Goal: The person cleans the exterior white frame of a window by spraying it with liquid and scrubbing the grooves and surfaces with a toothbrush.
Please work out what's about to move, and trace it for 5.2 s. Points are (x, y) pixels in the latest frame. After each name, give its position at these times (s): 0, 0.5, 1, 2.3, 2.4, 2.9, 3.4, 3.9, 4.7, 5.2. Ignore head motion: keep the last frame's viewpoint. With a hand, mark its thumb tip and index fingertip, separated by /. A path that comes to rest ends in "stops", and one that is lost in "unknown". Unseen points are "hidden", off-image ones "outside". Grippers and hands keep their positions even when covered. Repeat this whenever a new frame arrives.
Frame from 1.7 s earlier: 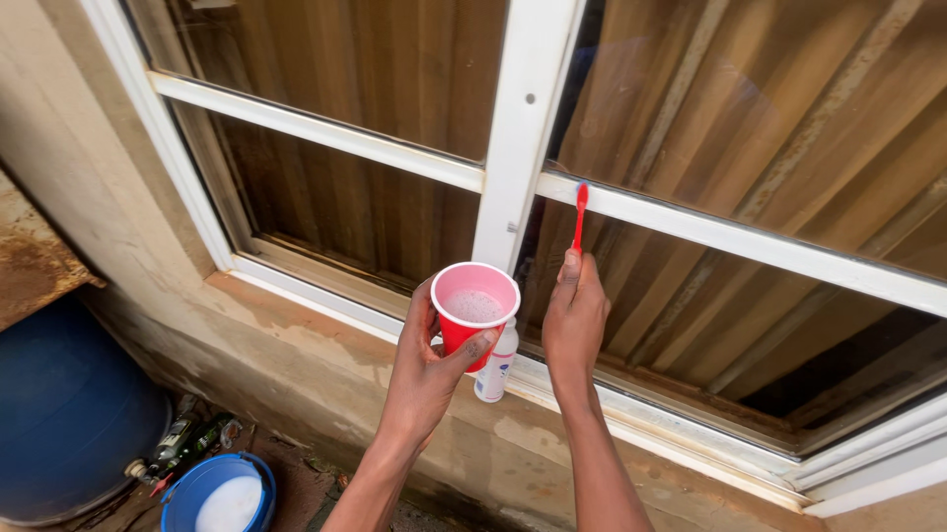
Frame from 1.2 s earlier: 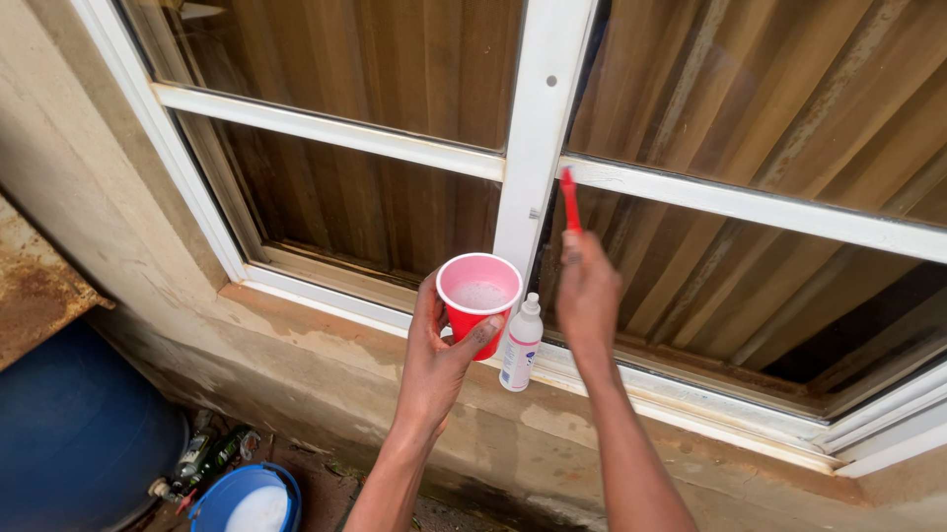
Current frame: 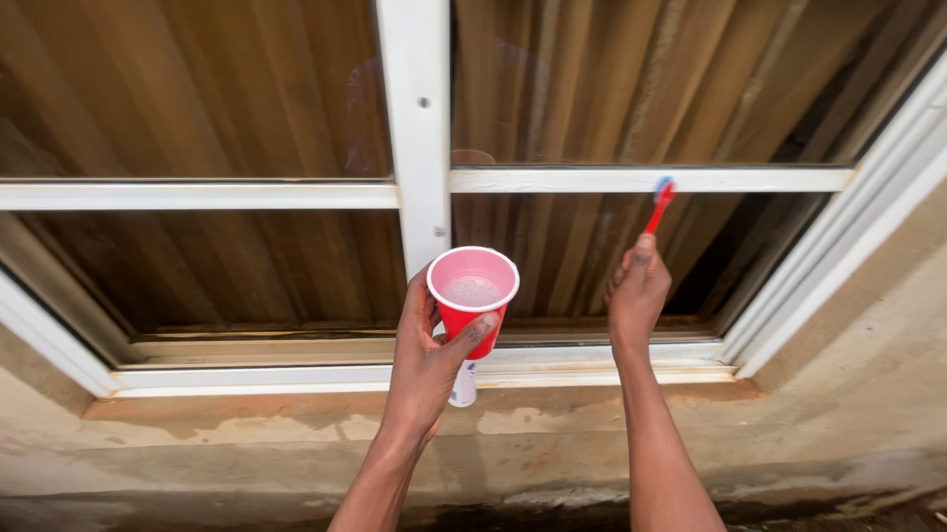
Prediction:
red plastic cup: (472, 297) (594, 317) (645, 316) (703, 317) (703, 317) (681, 318) (673, 329) (662, 336) (632, 377) (622, 442)
red toothbrush: (657, 214) (771, 206) (858, 212) (838, 214) (824, 237) (816, 252) (863, 211) (807, 277) (726, 363) (662, 449)
left hand: (496, 317)/(457, 262) (624, 335)/(576, 286) (677, 329)/(626, 291) (736, 336)/(680, 290) (734, 334)/(679, 289) (712, 337)/(656, 290) (700, 347)/(648, 303) (689, 353)/(642, 310) (656, 399)/(612, 351) (631, 480)/(604, 412)
right hand: (641, 237)/(616, 269) (753, 229)/(721, 253) (840, 233)/(806, 274) (836, 239)/(805, 282) (821, 259)/(791, 300) (811, 274)/(777, 310) (850, 245)/(821, 286) (805, 294)/(777, 333) (723, 373)/(714, 392) (695, 454)/(697, 463)

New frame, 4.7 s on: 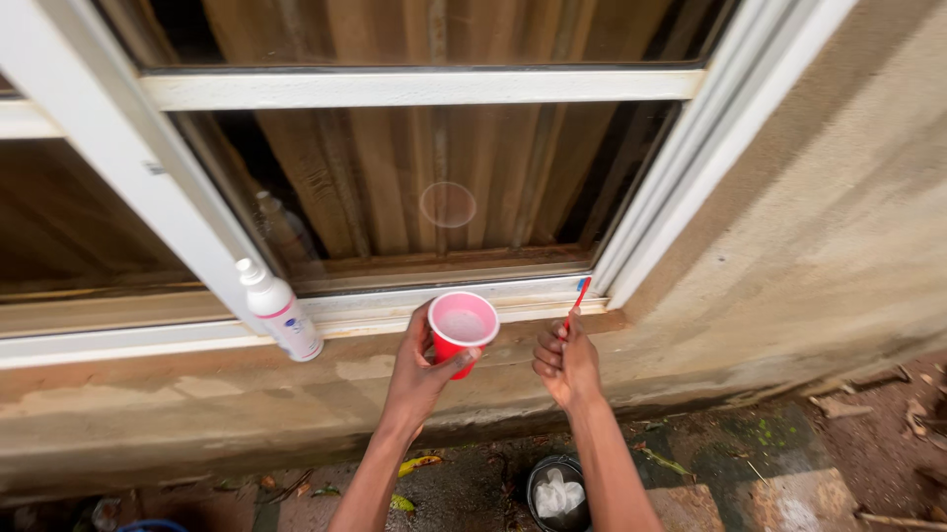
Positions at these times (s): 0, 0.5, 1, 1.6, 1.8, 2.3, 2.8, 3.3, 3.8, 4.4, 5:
red plastic cup: (462, 330) (457, 395) (440, 374) (426, 371) (409, 374) (385, 374) (350, 382) (309, 392) (246, 411) (300, 397) (379, 381)
red toothbrush: (577, 303) (489, 403) (579, 324) (530, 283) (572, 285) (542, 285) (437, 288) (448, 299) (386, 310) (470, 314) (568, 314)
left hand: (481, 353)/(446, 301) (460, 434)/(442, 365) (455, 408)/(423, 347) (443, 398)/(413, 344) (428, 398)/(395, 345) (403, 394)/(369, 346) (372, 402)/(333, 353) (330, 412)/(292, 366) (266, 429)/(230, 384) (314, 418)/(286, 367) (392, 409)/(372, 353)
right hand: (575, 312)/(560, 335) (518, 408)/(525, 413) (605, 341)/(595, 336) (561, 273)/(559, 270) (577, 277)/(585, 277) (569, 274)/(564, 274) (463, 281)/(456, 277) (467, 301)/(464, 291) (405, 312)/(403, 302) (486, 331)/(484, 317) (567, 346)/(560, 329)

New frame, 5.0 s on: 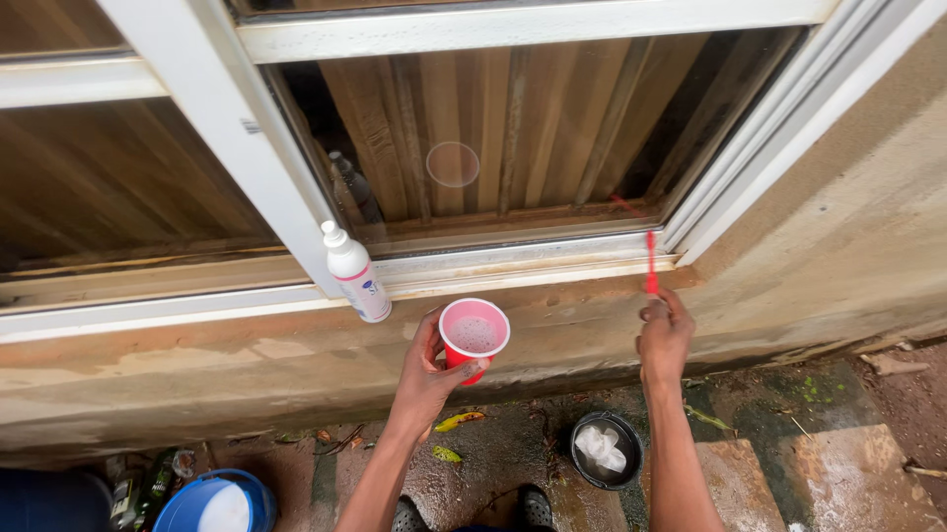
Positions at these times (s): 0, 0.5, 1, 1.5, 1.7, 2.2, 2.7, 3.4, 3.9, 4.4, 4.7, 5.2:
red plastic cup: (472, 337) (512, 340) (554, 325) (562, 307) (571, 299) (598, 281) (586, 285) (423, 357) (322, 389) (430, 343) (499, 341) (510, 348)
red toothbrush: (651, 269) (681, 268) (701, 252) (705, 234) (699, 245) (723, 218) (740, 223) (454, 344) (350, 360) (459, 321) (533, 325) (544, 330)
white spray bottle: (355, 275) (355, 275) (355, 275) (355, 275) (355, 275) (355, 275) (355, 275) (355, 275) (420, 259) (606, 368) (665, 394) (701, 322)
left hand: (489, 364)/(460, 309) (529, 369)/(500, 311) (570, 357)/(539, 296) (581, 339)/(545, 278) (588, 332)/(555, 269) (615, 316)/(584, 252) (601, 326)/(573, 257) (442, 389)/(404, 334) (348, 413)/(304, 373) (444, 377)/(418, 321) (507, 380)/(488, 314) (520, 383)/(501, 320)
right hand: (651, 302)/(641, 285) (695, 306)/(691, 288) (745, 243)/(733, 253) (736, 225)/(741, 243) (728, 228)/(731, 240) (761, 205)/(762, 231) (764, 225)/(761, 218) (432, 271)/(436, 247) (392, 273)/(406, 230) (637, 311)/(606, 265) (674, 349)/(712, 288) (692, 301)/(758, 251)

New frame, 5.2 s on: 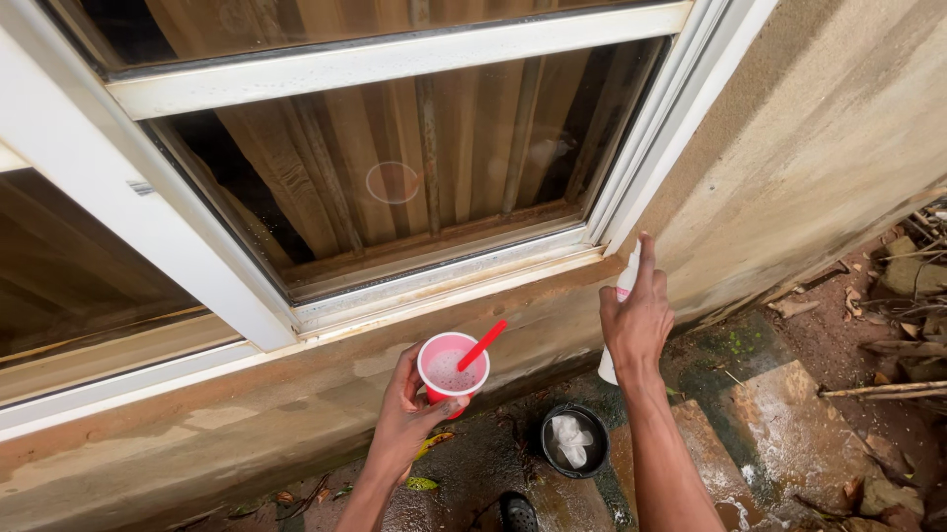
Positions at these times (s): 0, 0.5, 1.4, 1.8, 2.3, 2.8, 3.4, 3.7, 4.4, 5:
red plastic cup: (451, 371) (424, 374) (423, 382) (420, 385) (385, 394) (334, 412) (275, 444) (253, 447) (219, 456) (254, 443)
red toothbrush: (481, 346) (451, 345) (448, 350) (444, 351) (405, 357) (351, 371) (291, 398) (267, 401) (238, 409) (272, 400)
white spray bottle: (623, 307) (627, 300) (623, 301) (606, 305) (569, 317) (502, 342) (441, 355) (412, 360) (368, 379) (462, 352)
left hand: (467, 404)/(438, 344) (441, 404)/(408, 352) (441, 411)/(403, 357) (437, 415)/(399, 360) (405, 419)/(363, 372) (359, 433)/(312, 394) (302, 462)/(248, 425) (279, 466)/(226, 429) (245, 477)/(195, 433) (277, 464)/(230, 421)
right hand: (610, 291)/(655, 237) (618, 277)/(660, 235) (611, 279)/(646, 233) (604, 276)/(629, 235) (563, 289)/(585, 242) (491, 315)/(516, 263) (418, 332)/(435, 273) (383, 343)/(395, 281) (327, 360)/(334, 302) (432, 329)/(449, 273)

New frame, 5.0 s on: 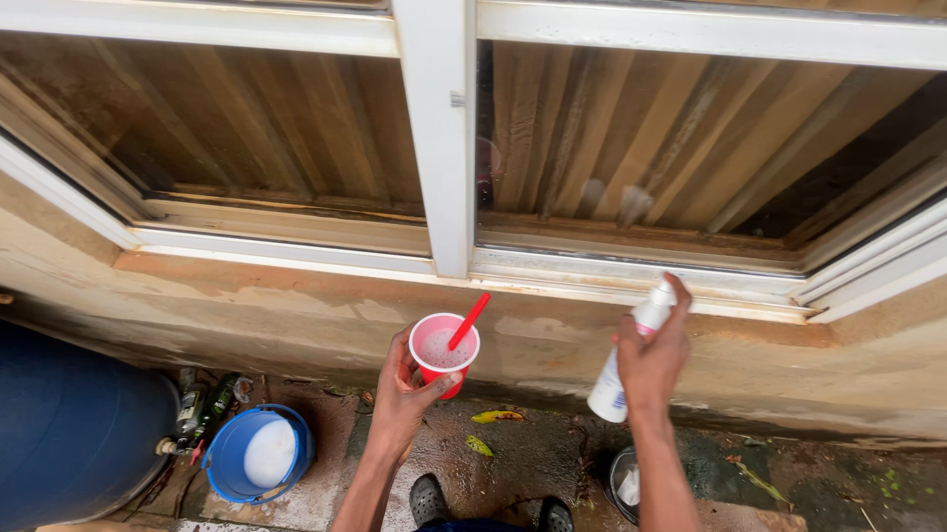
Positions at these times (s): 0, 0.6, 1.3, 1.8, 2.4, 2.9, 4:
red plastic cup: (444, 352) (535, 358) (616, 361) (674, 312) (747, 257) (734, 252) (595, 254)
red toothbrush: (469, 322) (563, 332) (650, 338) (718, 289) (813, 233) (802, 225) (644, 219)
white spray bottle: (630, 352) (827, 406) (897, 386) outside outside outside (910, 198)
left hand: (459, 378)/(429, 324) (550, 387)/(522, 329) (632, 394)/(602, 330) (691, 353)/(660, 278) (776, 303)/(729, 210) (770, 298)/(715, 201) (629, 291)/(571, 212)
right hand: (627, 319)/(670, 273) (830, 373)/(895, 335) (897, 356)/outside outside outside outside (901, 153)/outside

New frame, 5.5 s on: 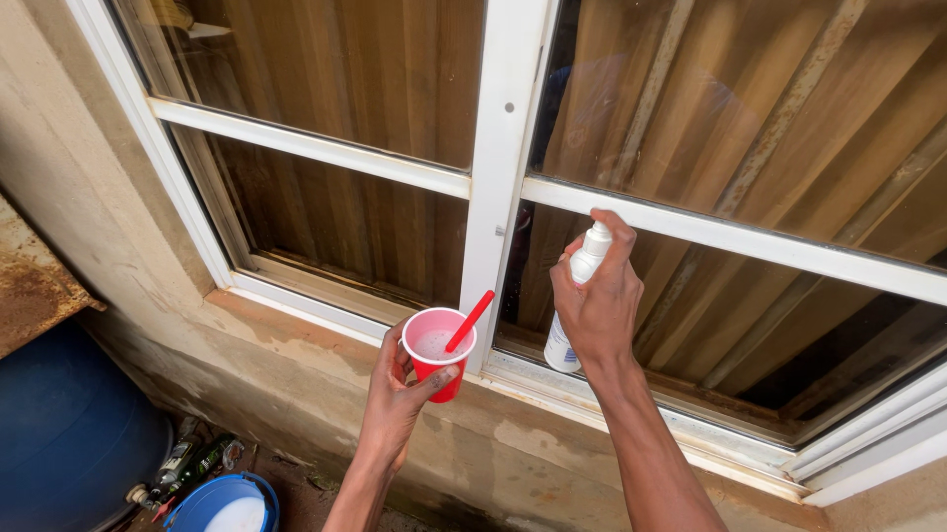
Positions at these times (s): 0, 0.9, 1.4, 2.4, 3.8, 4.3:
red plastic cup: (438, 349) (370, 417) (448, 429) (567, 334) (652, 363) (701, 382)
red toothbrush: (469, 322) (392, 381) (477, 407) (669, 306) outside outside
white spray bottle: (577, 296) (483, 352) stops
left hand: (455, 373)/(422, 320) (384, 439)/(353, 392) (457, 467)/(435, 399) (589, 367)/(553, 300) (673, 395)/(644, 328) (722, 418)/(690, 344)
right hand: (564, 257)/(597, 208) (453, 342)/(500, 302) (495, 373)/(514, 350) (681, 332)/(676, 327) (905, 382)/(882, 376) outside/(941, 405)

